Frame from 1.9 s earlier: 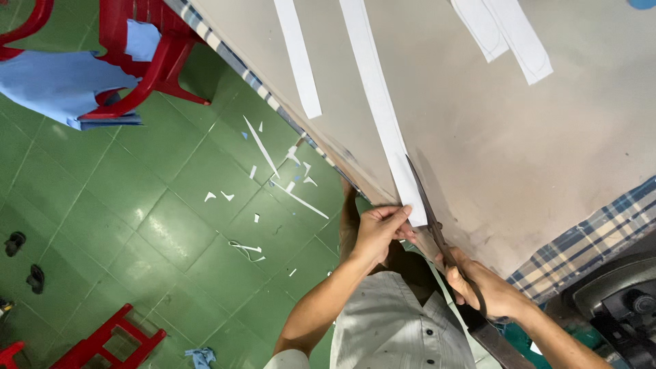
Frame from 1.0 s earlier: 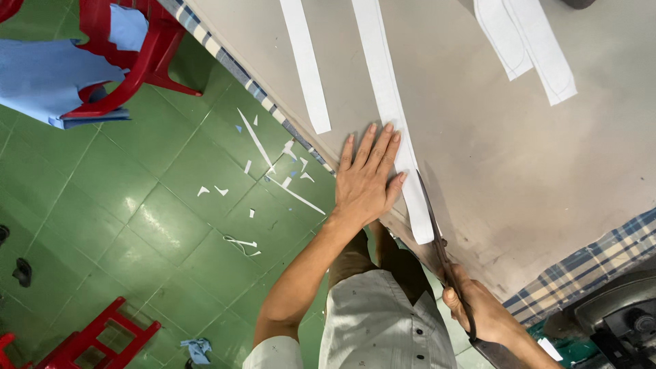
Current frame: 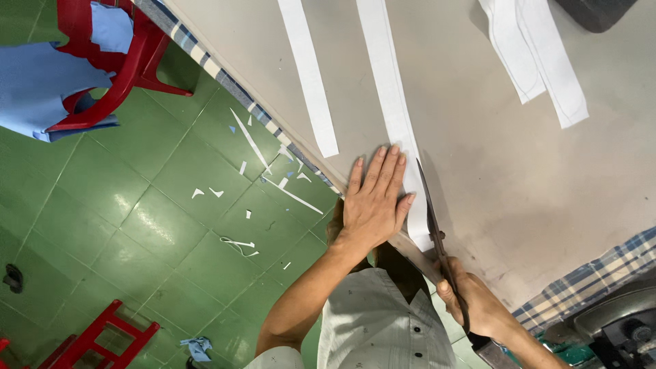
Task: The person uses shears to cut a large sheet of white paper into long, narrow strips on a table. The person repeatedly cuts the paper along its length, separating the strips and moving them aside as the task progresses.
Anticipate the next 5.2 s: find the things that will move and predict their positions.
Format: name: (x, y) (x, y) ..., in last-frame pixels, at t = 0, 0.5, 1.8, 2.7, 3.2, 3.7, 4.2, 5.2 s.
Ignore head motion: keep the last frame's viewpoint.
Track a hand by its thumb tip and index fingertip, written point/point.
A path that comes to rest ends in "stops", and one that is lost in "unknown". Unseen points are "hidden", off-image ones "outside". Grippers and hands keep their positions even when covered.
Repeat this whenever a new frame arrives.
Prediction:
large dark metal shears: (437, 237) (437, 229) (422, 190) (414, 162) (410, 150) (405, 127) (402, 121) (398, 82)
white paper strip: (392, 105) (395, 109) (395, 111) (390, 105) (390, 103) (384, 89) (383, 83) (380, 81)
left hand: (414, 194)/(404, 155) (413, 193)/(404, 154) (387, 90)/(382, 33) (385, 85)/(378, 29) (384, 81)/(376, 26) (372, 29)/outside (372, 22)/outside (371, 16)/outside
right hand: (438, 282)/(433, 275) (438, 275)/(434, 269) (424, 232)/(413, 228) (411, 200)/(406, 204) (404, 188)/(402, 195) (401, 165)/(400, 174) (393, 160)/(399, 176) (388, 117)/(392, 132)

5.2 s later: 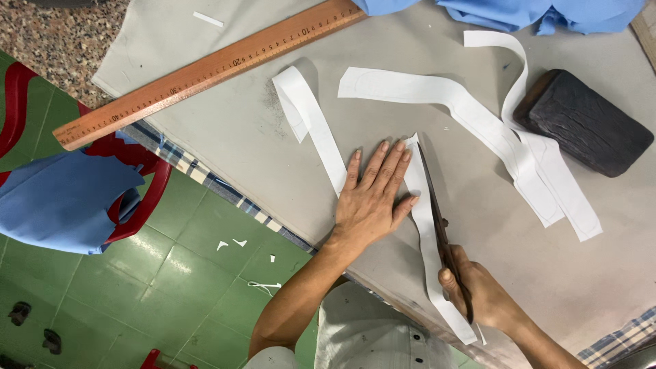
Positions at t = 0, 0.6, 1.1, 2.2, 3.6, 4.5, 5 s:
large dark metal shears: (440, 224) (441, 220) (445, 220) (577, 271) (635, 320) (543, 308) (542, 326)
white paper strip: (428, 238) (428, 236) (429, 235) (331, 147) (311, 143) stops
white paper strip: (475, 114) (475, 114) (475, 114) (475, 114) (460, 188) (460, 254) (462, 252)
left hand: (418, 195)/(409, 151) (417, 194)/(408, 150) (417, 195)/(408, 150) (298, 134)/(281, 98) (539, 253)/(539, 241) (419, 169)/(391, 137) (494, 334)/(490, 299)
right hand: (440, 270)/(438, 265) (442, 264)/(443, 265) (447, 264)/(448, 261) (545, 304)/(556, 296) (574, 342)/(585, 323) (506, 342)/(506, 324) (534, 365)/(523, 349)

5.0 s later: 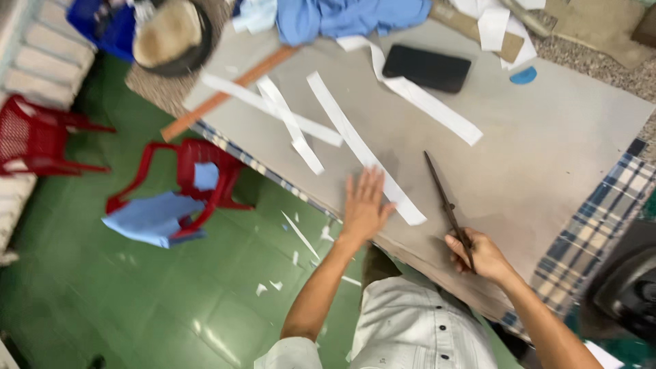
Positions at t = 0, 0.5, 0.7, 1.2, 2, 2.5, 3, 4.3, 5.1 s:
large dark metal shears: (449, 208) (473, 289) (450, 267) (467, 307) (448, 287) (453, 290) (458, 291) (445, 265) (441, 264)
white paper strip: (361, 150) (366, 160) (366, 160) (383, 183) (385, 187) (386, 189) (385, 189) (378, 181) (369, 165)
left hand: (396, 204)/(383, 175) (401, 254)/(399, 248) (407, 252)/(410, 248) (420, 254)/(426, 258) (420, 251)/(426, 261) (420, 252)/(426, 261) (420, 252)/(426, 262) (421, 254)/(425, 264) (396, 213)/(386, 190)
right hand: (447, 239)/(451, 244) (493, 322)/(478, 321) (468, 301)/(458, 302) (481, 342)/(468, 337) (454, 319)/(446, 308) (460, 322)/(456, 318) (463, 322)/(467, 326) (455, 295)/(454, 298) (448, 296)/(449, 297)

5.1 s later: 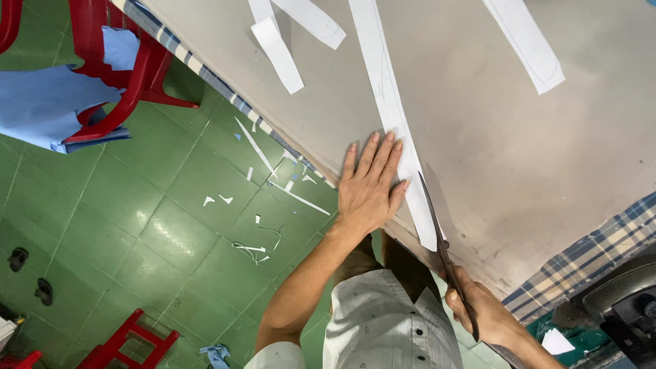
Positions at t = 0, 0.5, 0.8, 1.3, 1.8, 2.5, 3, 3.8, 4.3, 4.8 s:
large dark metal shears: (442, 246) (443, 243) (432, 219) (432, 213) (421, 186) (411, 167) (409, 157) (397, 124) (396, 118) (388, 94)
white paper strip: (386, 94) (386, 94) (383, 91) (385, 97) (383, 96) (381, 101) (380, 85) (374, 73) (376, 76) (372, 71)
left hand: (408, 180)/(400, 141) (407, 177)/(392, 138) (405, 176)/(391, 137) (404, 176)/(392, 137) (401, 173)/(389, 135) (371, 66)/(359, 13) (373, 63)/(364, 10) (371, 61)/(359, 7) stops
right hand: (447, 294)/(438, 282) (447, 288)/(442, 284) (431, 264)/(431, 254) (432, 257)/(429, 249) (416, 227)/(417, 233) (414, 207)/(406, 209) (405, 199)/(406, 206) (393, 166)/(395, 174) (390, 156)/(388, 167) (382, 131)/(382, 145)

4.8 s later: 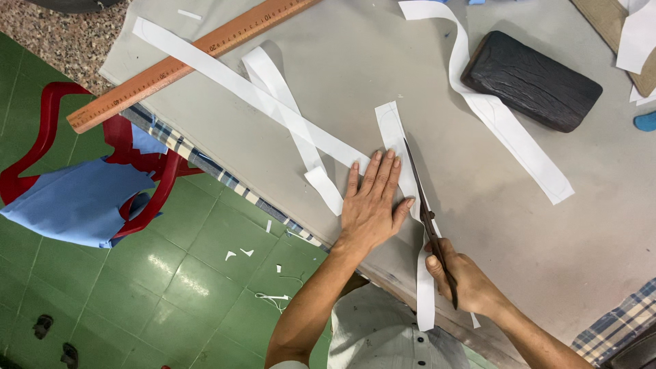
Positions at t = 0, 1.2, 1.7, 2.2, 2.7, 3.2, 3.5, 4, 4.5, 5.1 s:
large dark metal shears: (426, 216) (422, 209) (418, 195) (416, 188) (420, 188) (424, 188) (423, 183) (423, 180) (564, 221) (599, 241)
white paper strip: (416, 210) (415, 213) (415, 215) (418, 216) (417, 217) (418, 216) (417, 216) (417, 216) (335, 114) (322, 97)
thin white paper offcut: (436, 228) (436, 228) (436, 228) (436, 228) (436, 228) (436, 228) (436, 228) (436, 228) (436, 228) (238, 305)
left hand: (413, 199)/(399, 158) (391, 159)/(386, 120) (391, 157)/(385, 116) (390, 155)/(384, 115) (391, 155)/(384, 115) (390, 153)/(384, 113) (391, 154)/(384, 113) (397, 163)/(382, 114) (333, 116)/(321, 91) (268, 325)/(260, 324)
right hand: (428, 257)/(425, 257) (424, 248)/(418, 249) (417, 236)/(415, 237) (415, 227)/(413, 231) (418, 226)/(419, 235) (423, 226)/(428, 237) (423, 224)/(425, 228) (425, 221)/(430, 227) (533, 251)/(555, 252) (569, 275)/(582, 261)

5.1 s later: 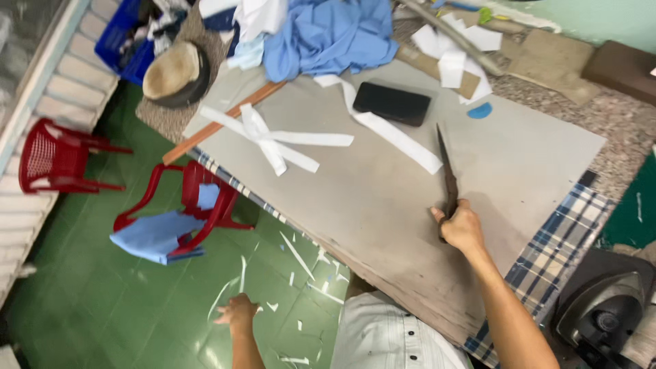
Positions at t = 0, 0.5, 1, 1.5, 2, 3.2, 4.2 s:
large dark metal shears: (451, 184) (472, 221) (439, 218) (411, 221) (452, 237) (453, 334) (423, 310)
white paper strip: (377, 125) (373, 132) (411, 231) (363, 190) (366, 191) (366, 191) (372, 211)
left hand: (249, 291)/(245, 295) (421, 168)/(428, 149) (404, 180)/(409, 183) (322, 139)/(316, 120) (347, 168)/(343, 141) (385, 282)/(389, 279) (399, 272)/(404, 280)
right hand: (434, 210)/(455, 208) (446, 243)/(460, 248) (407, 260)/(427, 243) (397, 254)/(410, 247) (434, 268)/(443, 268) (468, 364)/(464, 358) (423, 344)/(420, 342)

